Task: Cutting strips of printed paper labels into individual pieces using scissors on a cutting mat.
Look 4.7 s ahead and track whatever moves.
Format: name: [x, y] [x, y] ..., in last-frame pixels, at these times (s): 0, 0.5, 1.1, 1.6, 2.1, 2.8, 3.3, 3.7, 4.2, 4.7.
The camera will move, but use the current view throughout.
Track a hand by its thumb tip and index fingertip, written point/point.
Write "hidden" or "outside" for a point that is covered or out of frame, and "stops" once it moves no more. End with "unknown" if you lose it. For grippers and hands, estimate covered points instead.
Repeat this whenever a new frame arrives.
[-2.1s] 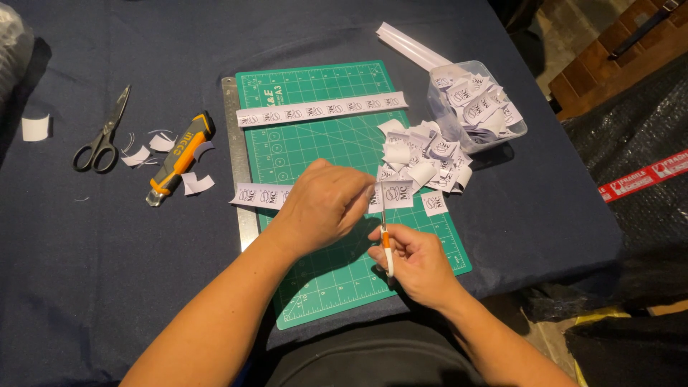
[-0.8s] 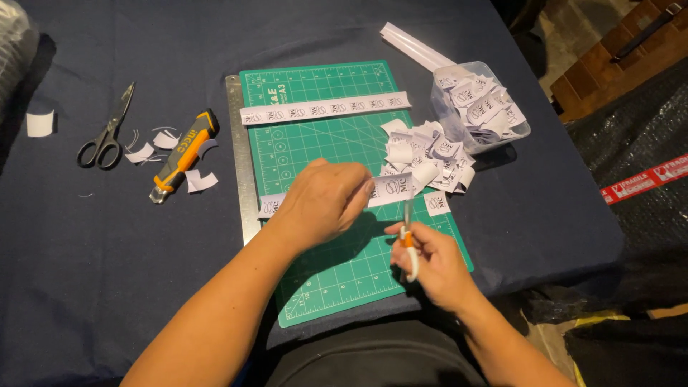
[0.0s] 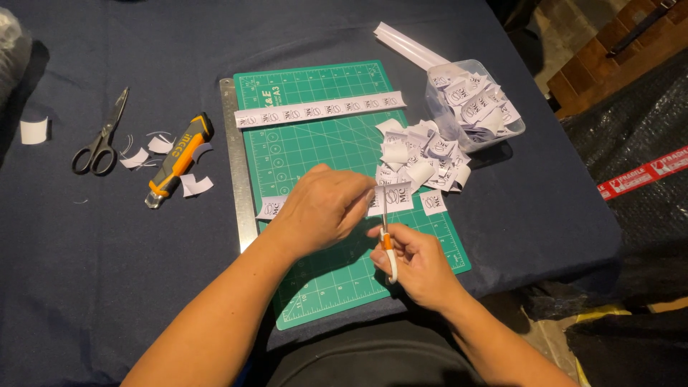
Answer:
orange and white scissors: [387, 239] [386, 239] [386, 239] [407, 214] [430, 193] [387, 238] [384, 238] [384, 239] [384, 239] [403, 220]
printed paper label strip: [335, 202] [335, 202] [334, 202] [321, 205] [342, 198] [346, 200] [347, 201] [346, 200] [346, 200] [333, 204]
right hand: [371, 254]/[368, 235] [373, 253]/[373, 239] [372, 253]/[373, 241] [384, 227]/[385, 216] [411, 202]/[410, 189] [374, 252]/[371, 235] [372, 254]/[370, 237] [370, 255]/[370, 239] [371, 253]/[372, 242] [382, 230]/[382, 218]

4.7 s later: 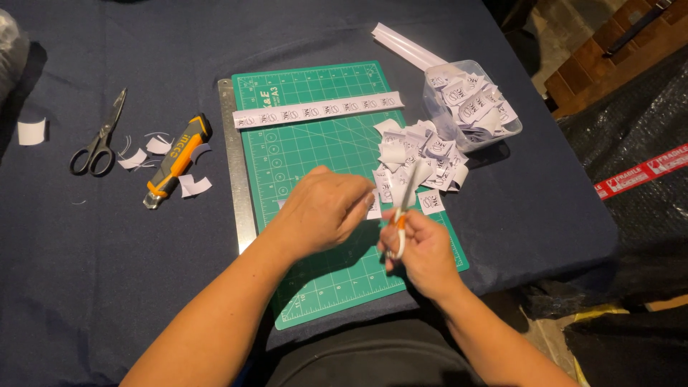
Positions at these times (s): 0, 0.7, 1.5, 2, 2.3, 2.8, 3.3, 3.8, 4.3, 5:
orange and white scissors: [401, 219] [400, 237] [379, 238] [378, 239] [378, 239] [378, 241] [400, 208] [409, 227] [384, 241] [382, 242]
printed paper label strip: [331, 204] [365, 194] [366, 201] [366, 201] [364, 201] [361, 204] [372, 208] [369, 192] [373, 203] [373, 204]
left hand: [370, 196]/[359, 206] [354, 185]/[348, 199] [359, 193]/[355, 204] [359, 192]/[353, 206] [357, 191]/[353, 205] [354, 191]/[352, 208] [366, 200]/[361, 214] [355, 191]/[356, 196] [363, 199]/[362, 205] [363, 200]/[364, 206]
right hand: [380, 230]/[379, 218] [385, 251]/[380, 234] [369, 252]/[366, 238] [366, 254]/[366, 240] [366, 253]/[366, 241] [366, 254]/[366, 244] [374, 218]/[381, 199] [395, 239]/[387, 225] [371, 256]/[368, 240] [370, 259]/[368, 244]

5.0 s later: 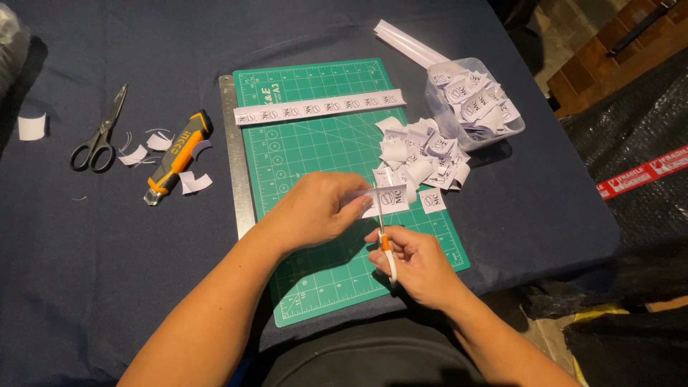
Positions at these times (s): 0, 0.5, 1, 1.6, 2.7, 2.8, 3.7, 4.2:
orange and white scissors: [384, 240] [384, 239] [384, 240] [410, 199] [383, 228] stops
printed paper label strip: [375, 201] [374, 201] [367, 201] [373, 197] [381, 189] [381, 189] [379, 187] [373, 186]
left hand: [365, 197]/[366, 203] [364, 197]/[367, 201] [363, 198]/[369, 198] [369, 206]/[376, 197] [364, 185]/[370, 195] stops
right hand: [372, 257]/[370, 241] [371, 254]/[371, 244] [372, 254]/[371, 245] [385, 210]/[393, 190] [369, 240]/[366, 225] stops

